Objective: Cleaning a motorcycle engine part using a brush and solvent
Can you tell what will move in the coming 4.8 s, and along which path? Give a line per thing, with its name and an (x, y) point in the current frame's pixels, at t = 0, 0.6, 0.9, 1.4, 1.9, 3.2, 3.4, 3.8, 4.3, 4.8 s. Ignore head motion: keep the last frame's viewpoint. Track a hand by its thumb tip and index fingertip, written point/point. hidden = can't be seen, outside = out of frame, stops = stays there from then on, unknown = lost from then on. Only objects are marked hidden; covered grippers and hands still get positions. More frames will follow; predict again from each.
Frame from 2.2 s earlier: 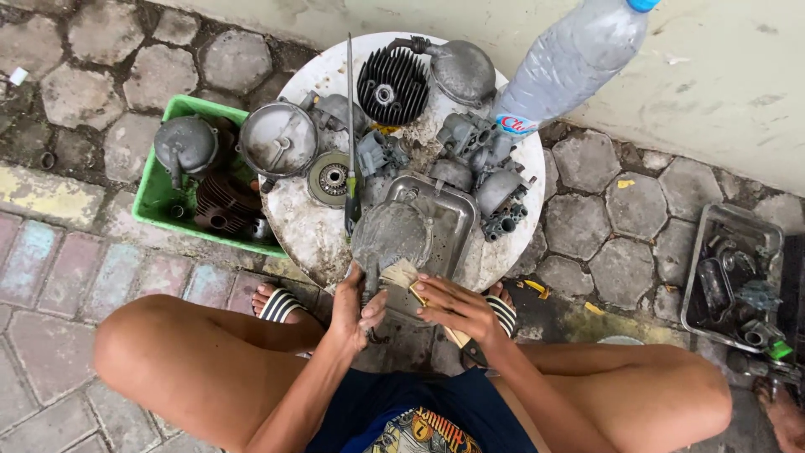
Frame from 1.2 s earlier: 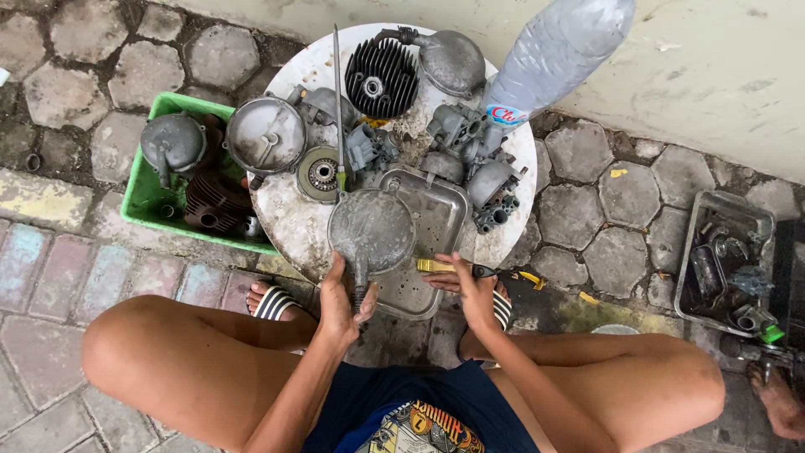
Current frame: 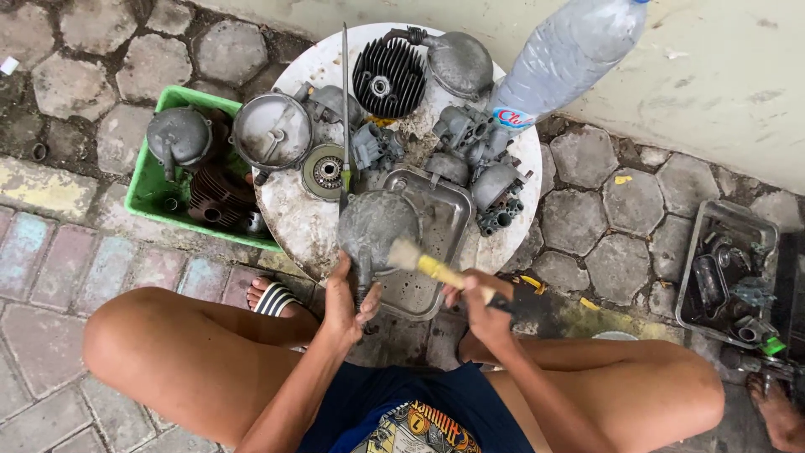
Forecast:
round grey metal engine cover with spout: (379, 230) (401, 241) (410, 241) (408, 245) (403, 241) (390, 233) (387, 232) (365, 225) (378, 229) (381, 227)
left hand: (338, 246)/(374, 273) (360, 252)/(389, 273) (366, 257)/(393, 268) (364, 265)/(386, 255) (352, 263)/(376, 250) (340, 255)/(373, 246) (341, 258)/(380, 253) (321, 244)/(369, 258) (346, 242)/(379, 266) (350, 243)/(385, 268)
right hand: (476, 275)/(451, 283) (455, 277)/(444, 286) (456, 266)/(444, 283) (443, 287)/(441, 286) (455, 284)/(444, 288) (458, 275)/(456, 300) (456, 275)/(452, 300) (437, 272)/(440, 287) (452, 280)/(442, 293) (460, 288)/(457, 290)

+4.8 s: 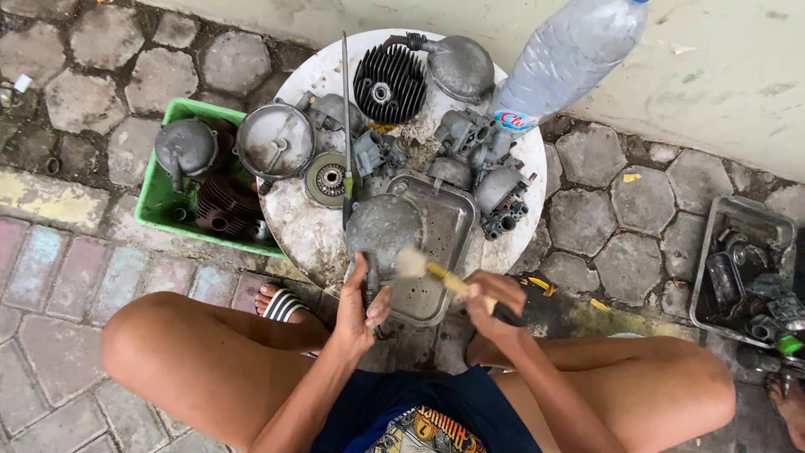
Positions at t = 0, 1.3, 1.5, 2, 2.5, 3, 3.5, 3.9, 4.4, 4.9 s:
round grey metal engine cover with spout: (384, 233) (423, 245) (421, 248) (412, 247) (399, 245) (392, 238) (389, 238) (384, 239) (382, 235) (394, 247)
wooden paintbrush with yellow band and black tip: (458, 286) (453, 276) (458, 277) (451, 276) (465, 262) (458, 279) (433, 301) (447, 293) (442, 300) (496, 260)
left hand: (353, 250)/(388, 274) (395, 273)/(389, 267) (382, 275)/(397, 264) (367, 272)/(388, 257) (346, 270)/(385, 250) (329, 266)/(387, 256) (325, 259)/(384, 262) (324, 251)/(363, 282) (323, 254)/(363, 278) (364, 256)/(392, 284)
right hand: (464, 293)/(461, 295) (471, 270)/(464, 296) (471, 277)/(466, 294) (462, 282)/(455, 295) (476, 271)/(469, 288) (465, 281)/(463, 297) (442, 307)/(446, 309) (448, 305)/(449, 306) (447, 312)/(451, 312) (519, 256)/(494, 284)

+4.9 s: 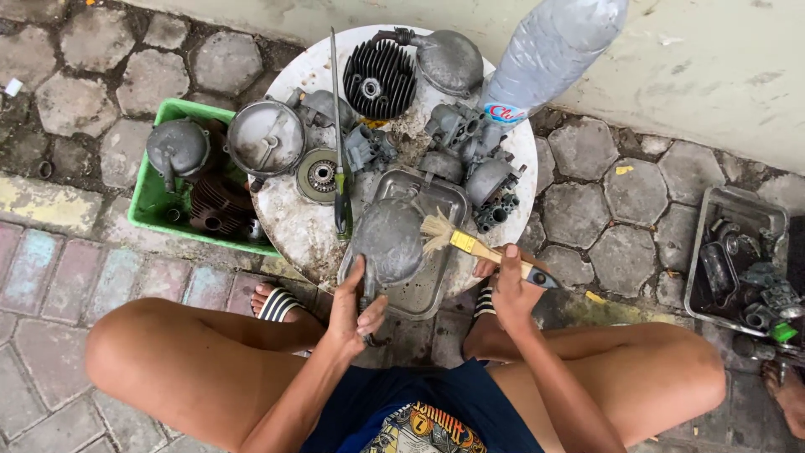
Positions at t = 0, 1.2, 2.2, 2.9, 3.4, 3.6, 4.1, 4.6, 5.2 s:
round grey metal engine cover with spout: (386, 243) (416, 263) (409, 252) (408, 255) (406, 253) (403, 252) (395, 244) (385, 235) (402, 246)
wooden paintbrush with yellow band and black tip: (487, 253) (455, 262) (445, 266) (460, 244) (457, 244) (452, 249) (461, 242) (471, 236) (472, 230)
left hand: (356, 252)/(385, 279) (393, 270)/(397, 286) (398, 278)/(386, 264) (397, 277)/(379, 268) (398, 276)/(376, 266) (396, 274)/(375, 262) (382, 265)/(370, 259) (365, 264)/(373, 249) (389, 277)/(378, 261)
right hand: (509, 248)/(485, 276) (470, 257)/(455, 279) (462, 260)/(449, 276) (473, 246)/(458, 272) (468, 244)/(457, 273) (465, 240)/(453, 270) (472, 238)/(461, 269) (481, 227)/(462, 260) (491, 224)/(463, 249)

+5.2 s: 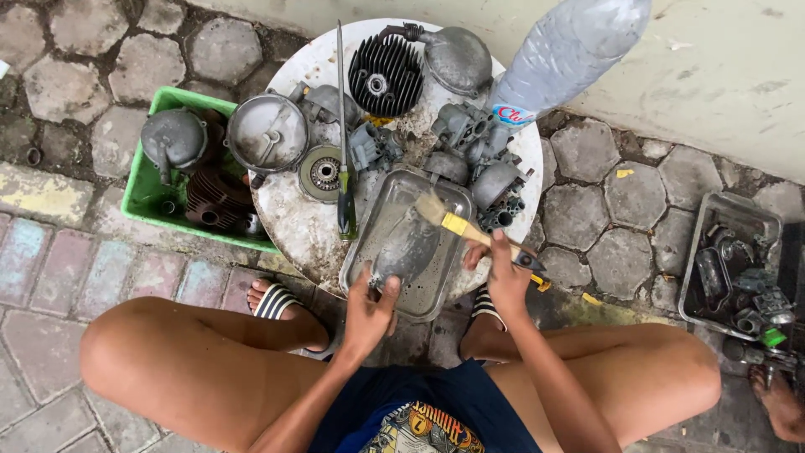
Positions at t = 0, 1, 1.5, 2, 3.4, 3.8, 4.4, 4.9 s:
round grey metal engine cover with spout: (405, 249) (412, 254) (399, 251) (397, 252) (371, 239) (369, 238) (362, 233) (394, 238)
wooden paintbrush with yellow band and black tip: (478, 235) (494, 227) (494, 228) (495, 227) (476, 254) (464, 264) (457, 271) (457, 248)
left hand: (392, 281)/(379, 263) (390, 286)/(392, 277) (369, 266)/(385, 285) (360, 275)/(382, 289) (334, 259)/(372, 283) (332, 258)/(367, 286) (327, 258)/(364, 278) (391, 278)/(388, 273)
right hand: (498, 230)/(468, 254) (513, 220)/(490, 256) (515, 218)/(488, 244) (514, 220)/(488, 239) (487, 251)/(475, 282) (478, 258)/(464, 290) (471, 264)/(460, 296) (457, 249)/(456, 255)

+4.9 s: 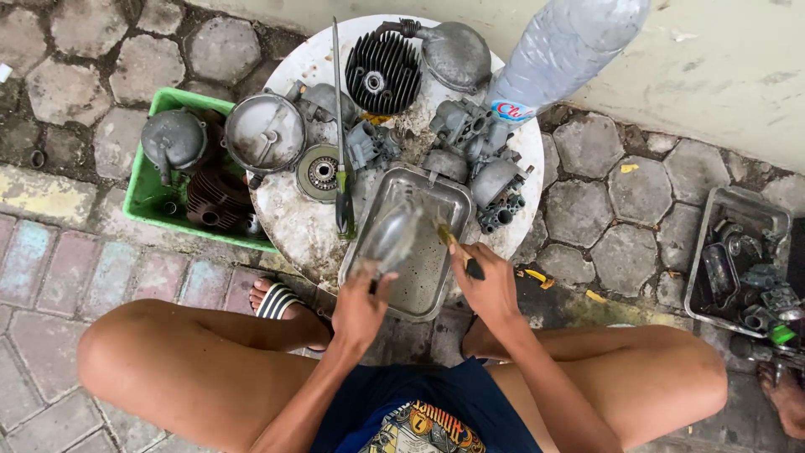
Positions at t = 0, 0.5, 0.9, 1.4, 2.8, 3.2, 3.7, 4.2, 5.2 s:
round grey metal engine cover with spout: (392, 237) (401, 247) (404, 252) (408, 252) (404, 248) stops
wooden paintbrush with yellow band and black tip: (455, 247) (465, 253) (478, 237) (473, 233) (437, 302) (442, 249) (427, 239) (403, 255) (420, 253)
left hand: (390, 276)/(386, 272) (396, 290)/(401, 284) (397, 297)/(408, 277) (409, 311)/(395, 270) (372, 312)/(388, 271) (389, 289)/(394, 263) (403, 300)/(369, 252) (363, 289)/(360, 251) (393, 260)/(388, 264)
right hand: (456, 248)/(455, 253) (457, 241)/(451, 229) (475, 231)/(471, 224) (465, 228)/(461, 218) (438, 315)/(420, 299) (431, 252)/(430, 241) (414, 252)/(408, 242) (395, 260)/(391, 248) (413, 252)/(410, 247)

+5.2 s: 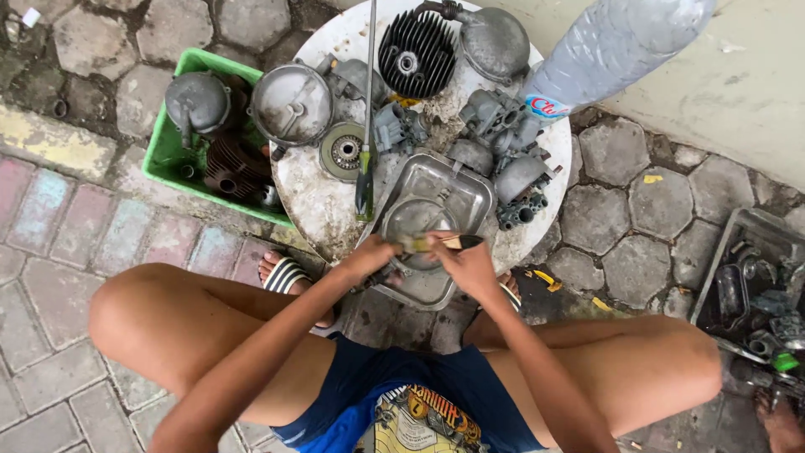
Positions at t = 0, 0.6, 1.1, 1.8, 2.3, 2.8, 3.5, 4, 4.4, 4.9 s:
round grey metal engine cover with spout: (419, 232) (405, 203) (388, 201) (389, 196) (416, 215) (419, 217) (420, 217) (419, 215) (421, 217) (419, 210)
wooden paintbrush with yellow band and black tip: (439, 243) (489, 225) (480, 248) (459, 260) (450, 246) (477, 231) (459, 244) (446, 262) (461, 242) (449, 260)
left hand: (410, 248)/(404, 251) (393, 230)/(398, 237) (377, 230)/(381, 230) (378, 228)/(377, 219) (406, 234)/(401, 238) (406, 232)/(389, 229) stops
right hand: (432, 242)/(429, 236) (480, 225)/(475, 217) (475, 247)/(468, 242) (448, 260)/(445, 251) (450, 262)/(438, 241) (465, 232)/(462, 224) (458, 240)/(447, 238) (440, 257)/(430, 244) (458, 242)/(449, 236) (434, 255)/(428, 246)

